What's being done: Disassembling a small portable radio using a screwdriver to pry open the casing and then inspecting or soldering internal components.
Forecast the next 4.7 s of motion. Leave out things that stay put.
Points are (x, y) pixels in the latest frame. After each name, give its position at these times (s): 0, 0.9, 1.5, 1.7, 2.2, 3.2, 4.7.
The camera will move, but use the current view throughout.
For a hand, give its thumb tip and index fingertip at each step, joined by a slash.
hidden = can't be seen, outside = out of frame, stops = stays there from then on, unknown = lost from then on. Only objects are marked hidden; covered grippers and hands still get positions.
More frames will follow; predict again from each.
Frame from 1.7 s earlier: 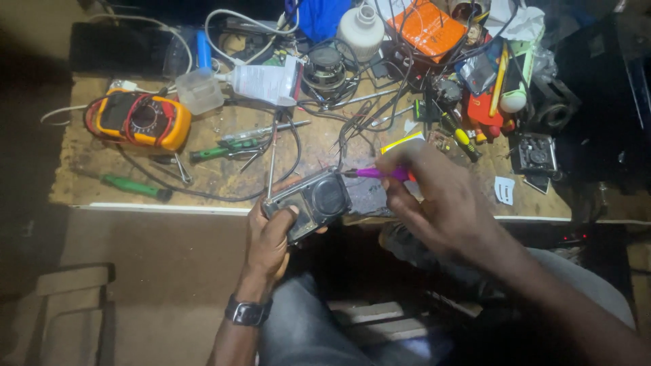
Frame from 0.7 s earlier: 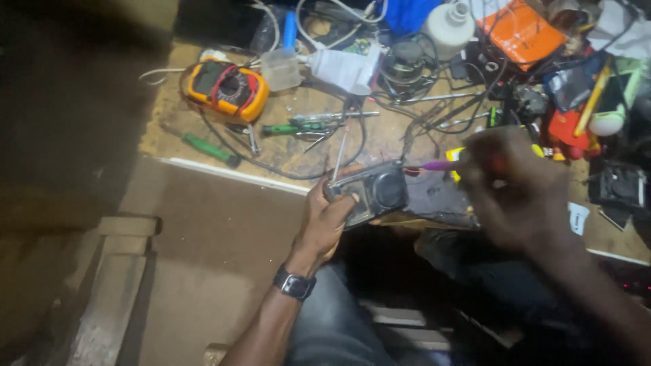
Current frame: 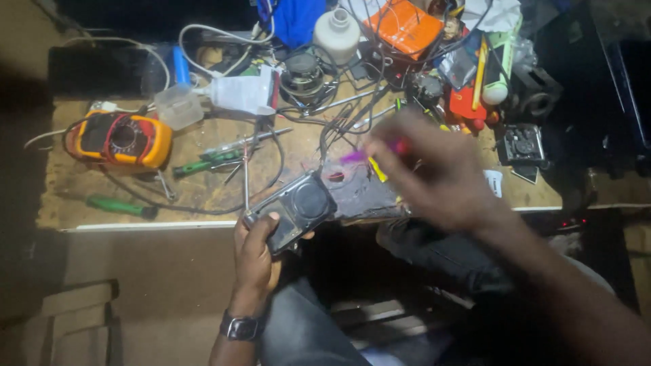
purple-handled screwdriver: (366, 154) (426, 101) (421, 121) (419, 127) stops
clear-handled tester screwdriver: (237, 145) (237, 145) (237, 145) (237, 145) (199, 117) (365, 174) (343, 199)
left hand: (277, 213)/(278, 188) (279, 217)/(279, 192) (278, 215)/(269, 190) (273, 216)/(266, 194) (273, 218)/(267, 197) (279, 216)/(275, 200) (278, 230)/(269, 203)
right hand: (370, 147)/(374, 150) (440, 110)/(438, 105) (358, 125)/(345, 118) (289, 161)/(267, 142) (227, 128)/(200, 113) (355, 183)/(364, 161) (340, 203)/(340, 187)

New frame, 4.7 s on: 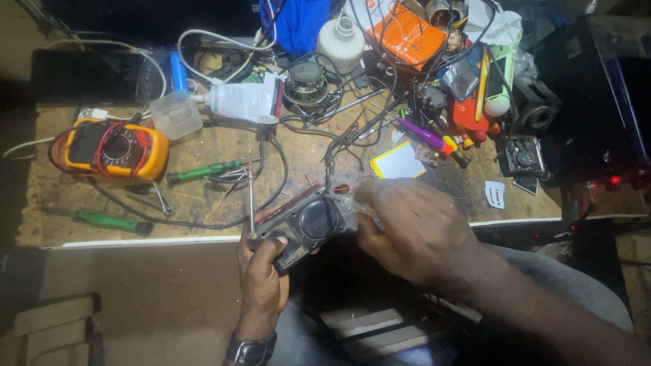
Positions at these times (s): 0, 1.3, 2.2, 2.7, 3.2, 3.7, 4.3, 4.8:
clear-handled tester screwdriver: (361, 209) (360, 190) (363, 196) (353, 195) (364, 208) (371, 207) (367, 210) (363, 210)
left hand: (283, 240)/(273, 211) (287, 238)/(285, 210) (301, 230)/(288, 204) (302, 235)/(291, 206) (302, 236)/(288, 204) (299, 237)/(288, 206) (298, 237)/(285, 207) (307, 246)/(292, 209)
right hand: (359, 214)/(358, 198) (371, 198)/(364, 185) (364, 199)/(384, 203) (374, 213)/(364, 205) (377, 234)/(372, 211) (386, 217)/(396, 223) (385, 223)/(395, 223) (379, 231)/(386, 227)

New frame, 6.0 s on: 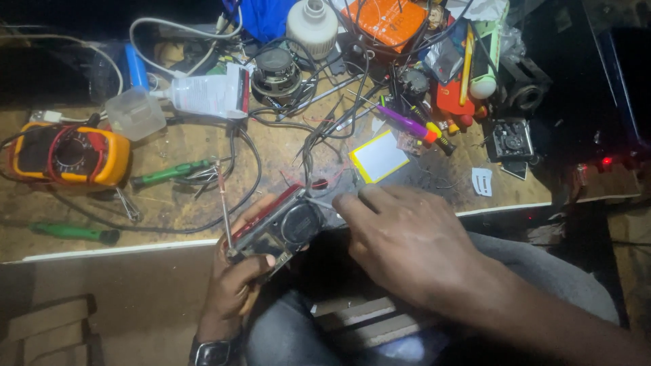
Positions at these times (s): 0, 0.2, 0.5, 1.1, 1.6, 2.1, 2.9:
right hand: (360, 230)/(357, 219) (361, 240)/(358, 218) (359, 244)/(355, 222) (353, 244)/(351, 222) (354, 240)/(343, 211) (352, 236)/(351, 224) (348, 219)/(363, 206)

